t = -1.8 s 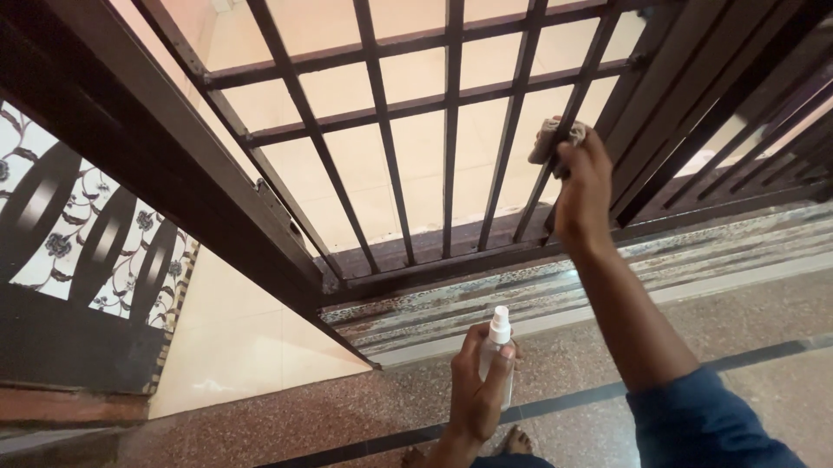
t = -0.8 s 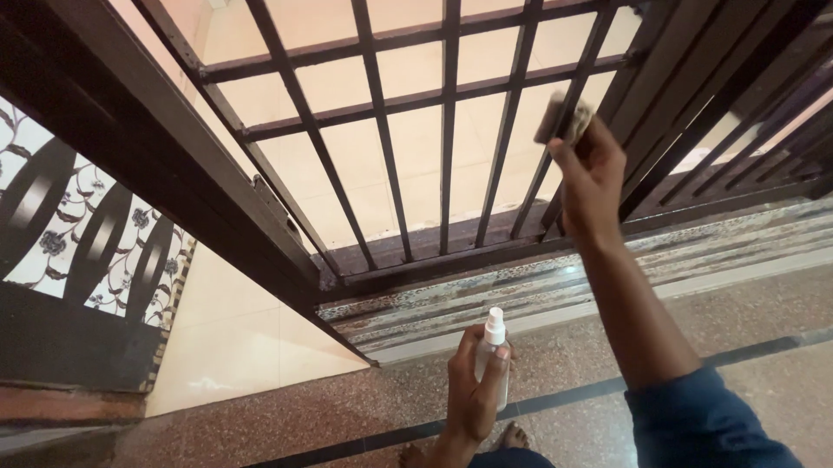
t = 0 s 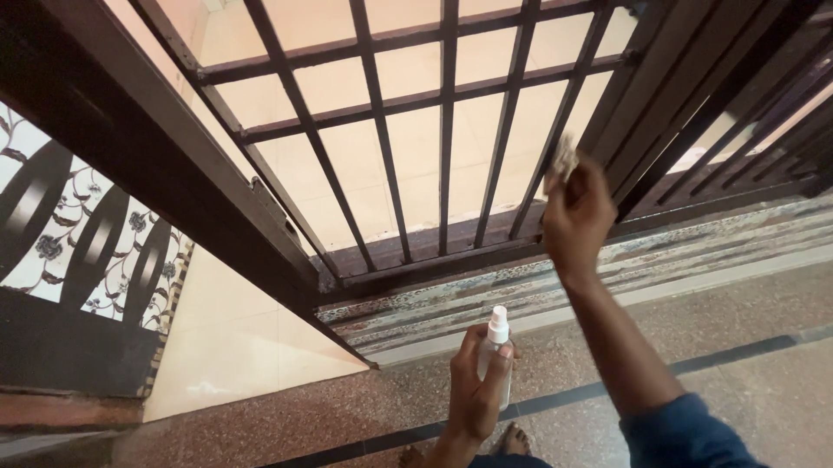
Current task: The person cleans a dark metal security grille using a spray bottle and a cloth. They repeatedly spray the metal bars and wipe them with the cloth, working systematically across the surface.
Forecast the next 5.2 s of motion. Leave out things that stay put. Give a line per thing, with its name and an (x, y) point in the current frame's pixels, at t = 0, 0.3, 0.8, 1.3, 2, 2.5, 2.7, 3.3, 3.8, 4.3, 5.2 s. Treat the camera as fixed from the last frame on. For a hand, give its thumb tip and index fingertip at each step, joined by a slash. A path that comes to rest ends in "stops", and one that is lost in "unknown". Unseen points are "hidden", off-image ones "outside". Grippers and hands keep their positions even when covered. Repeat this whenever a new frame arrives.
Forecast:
small beige cloth: (561, 162) (531, 224) (550, 181) (557, 176) (543, 178) (533, 179) (521, 224) (526, 195) (588, 113) (531, 195) (547, 144)
left hand: (509, 349)/(509, 337) (508, 347)/(509, 336) (509, 346)/(510, 336) (507, 346)/(507, 335) (506, 341)/(506, 330) (510, 335)/(512, 328) (509, 332)/(510, 322) (506, 336)/(507, 329) (505, 346)/(505, 336) (505, 345)/(505, 337) (515, 351)/(516, 340)
right hand: (557, 179)/(564, 162) (531, 235)/(534, 219) (546, 198)/(545, 188) (552, 194)/(554, 179) (541, 218)/(509, 194) (533, 213)/(513, 193) (523, 255)/(506, 238) (531, 224)/(508, 207) (584, 132)/(564, 127) (536, 215)/(520, 201) (545, 158)/(532, 145)

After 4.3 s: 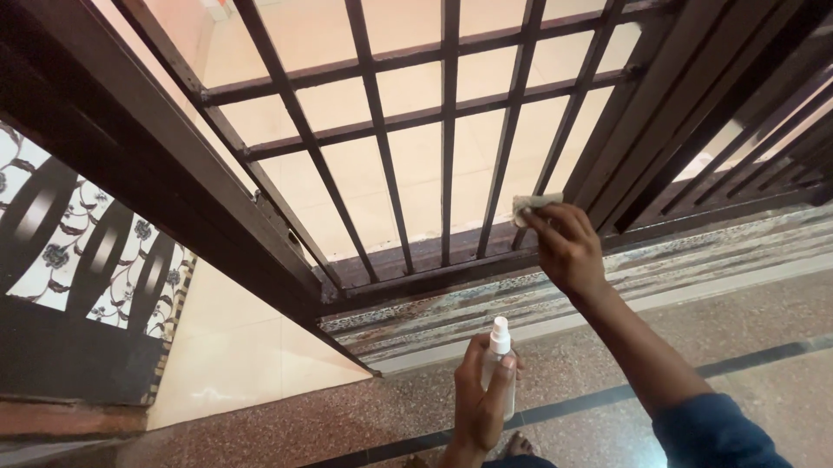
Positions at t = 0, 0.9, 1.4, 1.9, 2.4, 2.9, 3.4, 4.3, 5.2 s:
clear spray bottle with white nozzle: (500, 368) (509, 371) (514, 373) (509, 366) (476, 357) (468, 327) (496, 353) (477, 376) (473, 386)
small beige cloth: (535, 205) (551, 155) (558, 139) (542, 159) (543, 166) (560, 155) (537, 187) (541, 196) (527, 210)
left hand: (511, 357)/(511, 348) (522, 363)/(522, 352) (528, 363)/(529, 356) (522, 357)/(522, 349) (484, 349)/(484, 335) (468, 319)/(470, 297) (495, 346)/(502, 328) (472, 372)/(477, 346) (465, 381)/(470, 355)
right hand: (541, 226)/(525, 212) (549, 169)/(537, 157) (562, 160)/(548, 142) (545, 176)/(534, 163) (546, 180)/(534, 169) (557, 167)/(553, 165) (536, 206)/(531, 194) (541, 210)/(542, 199) (528, 214)/(532, 212)

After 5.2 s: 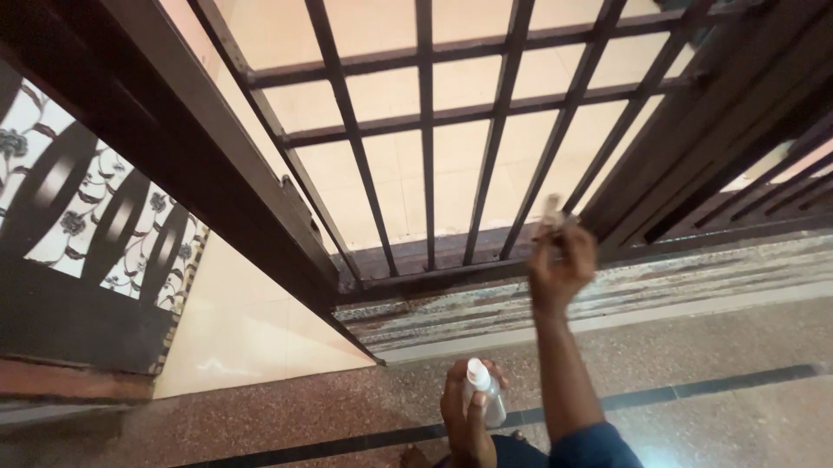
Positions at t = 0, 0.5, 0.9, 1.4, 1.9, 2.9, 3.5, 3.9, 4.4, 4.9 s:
clear spray bottle with white nozzle: (485, 394) (493, 396) (497, 400) (495, 400) (496, 405) stops
small beige cloth: (553, 217) (589, 184) (621, 148) (575, 223) (584, 201) (563, 236) (565, 213) (627, 127) (557, 227) (581, 201)
left hand: (478, 388)/(484, 361) (486, 388)/(492, 362) (491, 392)/(497, 369) (490, 393)/(493, 370) (491, 398)/(495, 374) (488, 399)/(492, 374) stops
right hand: (555, 221)/(559, 220) (580, 198)/(586, 191) (615, 161)/(624, 151) (567, 223)/(569, 222) (575, 213)/(584, 188) (556, 237)/(562, 215) (577, 211)/(561, 195) (656, 123)/(625, 100) (579, 213)/(554, 207) (586, 207)/(577, 190)

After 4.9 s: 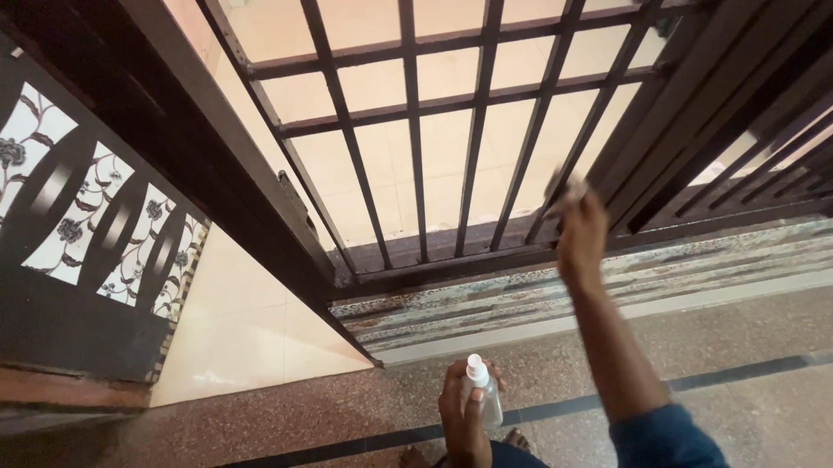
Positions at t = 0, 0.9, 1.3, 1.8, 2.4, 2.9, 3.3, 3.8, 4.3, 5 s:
clear spray bottle with white nozzle: (483, 391) (475, 373) (478, 362) (475, 356) (485, 355) (486, 357) (487, 360) (493, 365) stops
small beige cloth: (566, 190) (558, 219) (581, 182) (582, 179) (551, 227) (581, 178) (555, 220) (551, 225) (581, 174) (618, 116)
left hand: (476, 386)/(484, 364) (477, 365)/(475, 344) (476, 358)/(473, 335) (471, 354)/(465, 328) (480, 354)/(476, 328) (480, 356)/(477, 331) (478, 357)/(479, 334) (480, 358)/(486, 338) stops
right hand: (570, 195)/(562, 180) (550, 227)/(558, 203) (566, 193)/(578, 170) (570, 189)/(580, 163) (541, 235)/(549, 213) (566, 192)/(581, 165) (548, 230)/(555, 207) (545, 234)/(549, 212) (572, 190)/(582, 163) (604, 134)/(619, 105)

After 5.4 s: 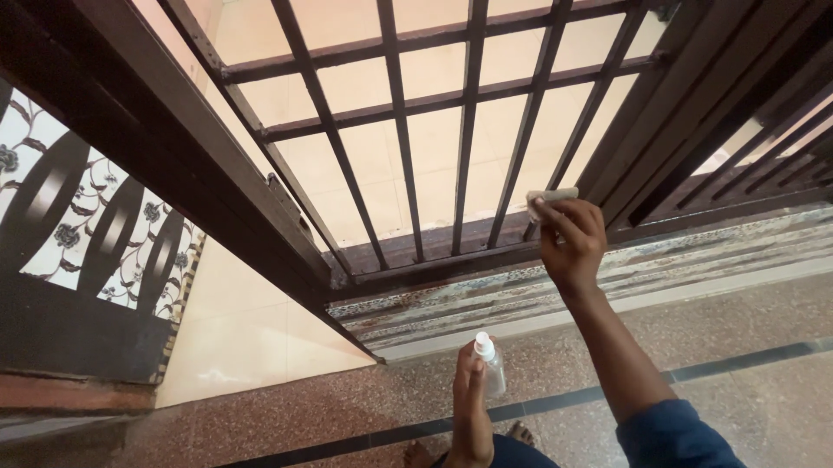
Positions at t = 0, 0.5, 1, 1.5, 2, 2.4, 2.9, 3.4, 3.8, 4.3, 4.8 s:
clear spray bottle with white nozzle: (489, 367) (492, 365) (493, 362) (482, 360) (487, 360) (491, 363) (484, 360) (476, 356) (475, 356) (467, 358) (475, 359)
small beige cloth: (549, 200) (555, 181) (519, 118) (508, 173) (512, 197) (533, 126) (511, 219) (506, 182) (507, 161) (519, 203) (528, 158)
left hand: (477, 362)/(485, 340) (480, 359)/(489, 337) (482, 357)/(491, 336) (468, 355)/(482, 334) (475, 356)/(487, 335) (477, 358)/(488, 337) (469, 354)/(480, 332) (462, 350)/(472, 331) (461, 349)/(472, 333) (457, 356)/(468, 339) (463, 356)/(475, 337)
right hand: (544, 209)/(540, 201) (551, 190)/(544, 178) (523, 141)/(525, 119) (506, 186)/(511, 174) (505, 205)/(512, 198) (521, 143)/(524, 145) (502, 226)/(507, 219) (504, 193)/(515, 180) (500, 173)/(508, 158) (512, 208)/(520, 205) (516, 169)/(526, 160)

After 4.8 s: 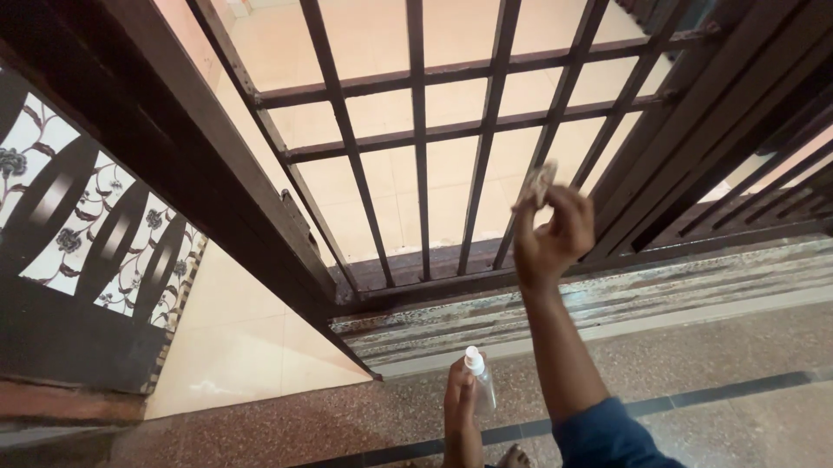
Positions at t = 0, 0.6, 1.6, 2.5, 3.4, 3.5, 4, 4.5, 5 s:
small beige cloth: (538, 185) (537, 159) (514, 214) (517, 201) (534, 177) (543, 149) (507, 235) (506, 234) (575, 166)
right hand: (526, 194)/(536, 187) (522, 174)/(537, 161) (503, 225)/(515, 215) (508, 208)/(518, 196) (525, 187)/(537, 176) (536, 168)/(543, 157) (499, 247)/(507, 236) (500, 242)/(506, 232) (576, 171)/(578, 164)

